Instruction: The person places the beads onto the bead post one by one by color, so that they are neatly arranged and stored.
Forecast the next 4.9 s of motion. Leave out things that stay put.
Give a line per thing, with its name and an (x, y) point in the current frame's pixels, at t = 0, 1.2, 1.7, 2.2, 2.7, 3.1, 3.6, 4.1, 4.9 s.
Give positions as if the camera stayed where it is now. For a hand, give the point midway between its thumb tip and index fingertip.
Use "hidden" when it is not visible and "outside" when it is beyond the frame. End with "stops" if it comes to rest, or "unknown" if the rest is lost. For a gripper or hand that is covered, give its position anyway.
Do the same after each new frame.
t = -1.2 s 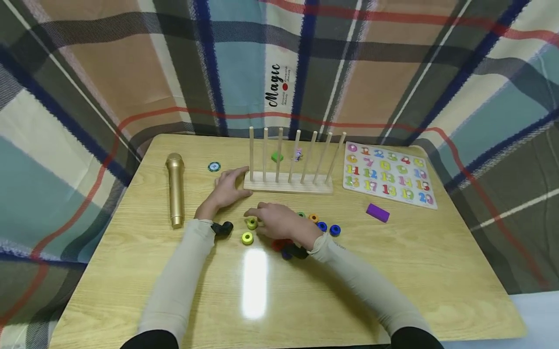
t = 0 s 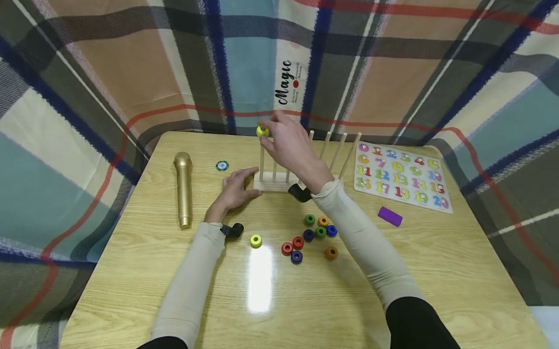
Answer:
yellow bead: (262, 131) (261, 180) stops
yellow bead: (256, 240) (258, 241) (273, 188) (275, 130) (281, 180) stops
red bead: (287, 248) (287, 248) (287, 248) (287, 248) (287, 248) (287, 248) (285, 246) (290, 140) (281, 182)
right hand: (253, 131) (253, 245) (261, 190) (254, 129) (256, 133) (265, 196) (278, 248) (276, 142) (271, 130)

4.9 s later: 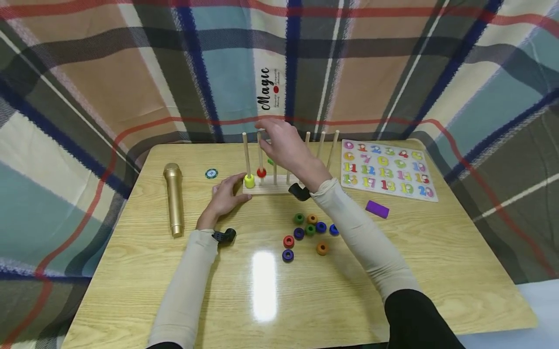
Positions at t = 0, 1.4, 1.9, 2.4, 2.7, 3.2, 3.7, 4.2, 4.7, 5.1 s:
red bead: (288, 241) (278, 171) (258, 129) (261, 178) stops
dark purple bead: (299, 234) (299, 234) (299, 234) (299, 234) (299, 234) (299, 234) (299, 235) (289, 181) (267, 132) (262, 181)
right hand: (250, 133) (266, 177) (246, 131) (248, 138) (262, 165) (289, 231) (292, 240) (282, 184) (264, 133) (265, 136)

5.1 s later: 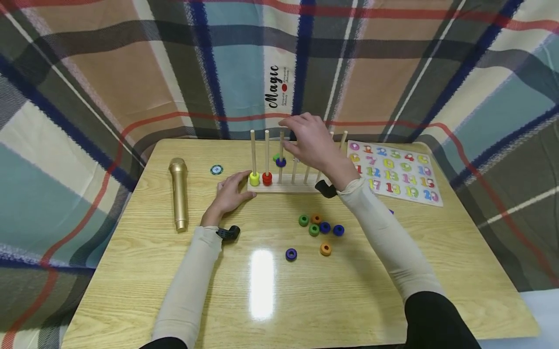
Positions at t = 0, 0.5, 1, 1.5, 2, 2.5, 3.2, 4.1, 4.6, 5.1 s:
dark purple bead: (291, 254) (291, 254) (289, 227) (282, 131) (281, 131) (280, 176) stops
green bead: (303, 220) (303, 220) (303, 220) (303, 220) (303, 220) (303, 220) (304, 218) (301, 131) (293, 181) (293, 181)
right hand: (274, 134) (281, 235) (281, 230) (275, 132) (273, 130) (277, 134) (296, 220) (293, 132) (291, 136) (298, 206)

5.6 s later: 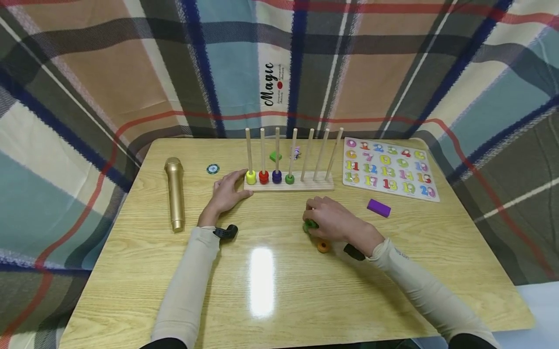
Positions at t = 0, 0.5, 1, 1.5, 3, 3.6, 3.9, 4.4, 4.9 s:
green bead: (310, 224) (299, 141) (295, 129) (290, 174) stops
orange bead: (313, 218) (313, 218) (313, 218) (313, 218) (313, 128) (310, 140) (302, 179) stops
orange bead: (322, 246) (322, 246) (322, 246) (322, 246) (322, 246) (322, 246) (322, 246) (323, 245) (320, 163)
right hand: (301, 226) (291, 146) (287, 130) (291, 135) (305, 129) (304, 133) (309, 160) (313, 246) (311, 165)

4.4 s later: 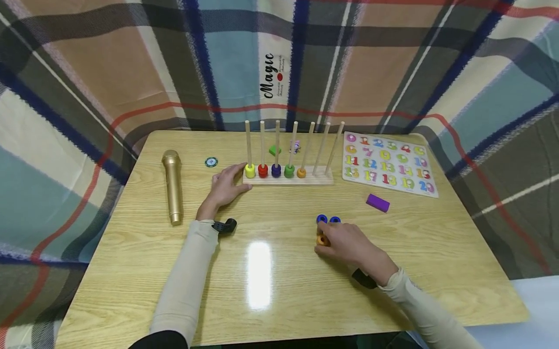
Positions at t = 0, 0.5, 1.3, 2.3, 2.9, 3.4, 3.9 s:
orange bead: (322, 240) (321, 157) (311, 124) (303, 169) stops
blue bead: (321, 219) (321, 219) (321, 219) (323, 217) (332, 124) (328, 129) (316, 174)
right hand: (313, 242) (311, 159) (304, 126) (314, 216) (324, 125) (321, 129) (327, 176)

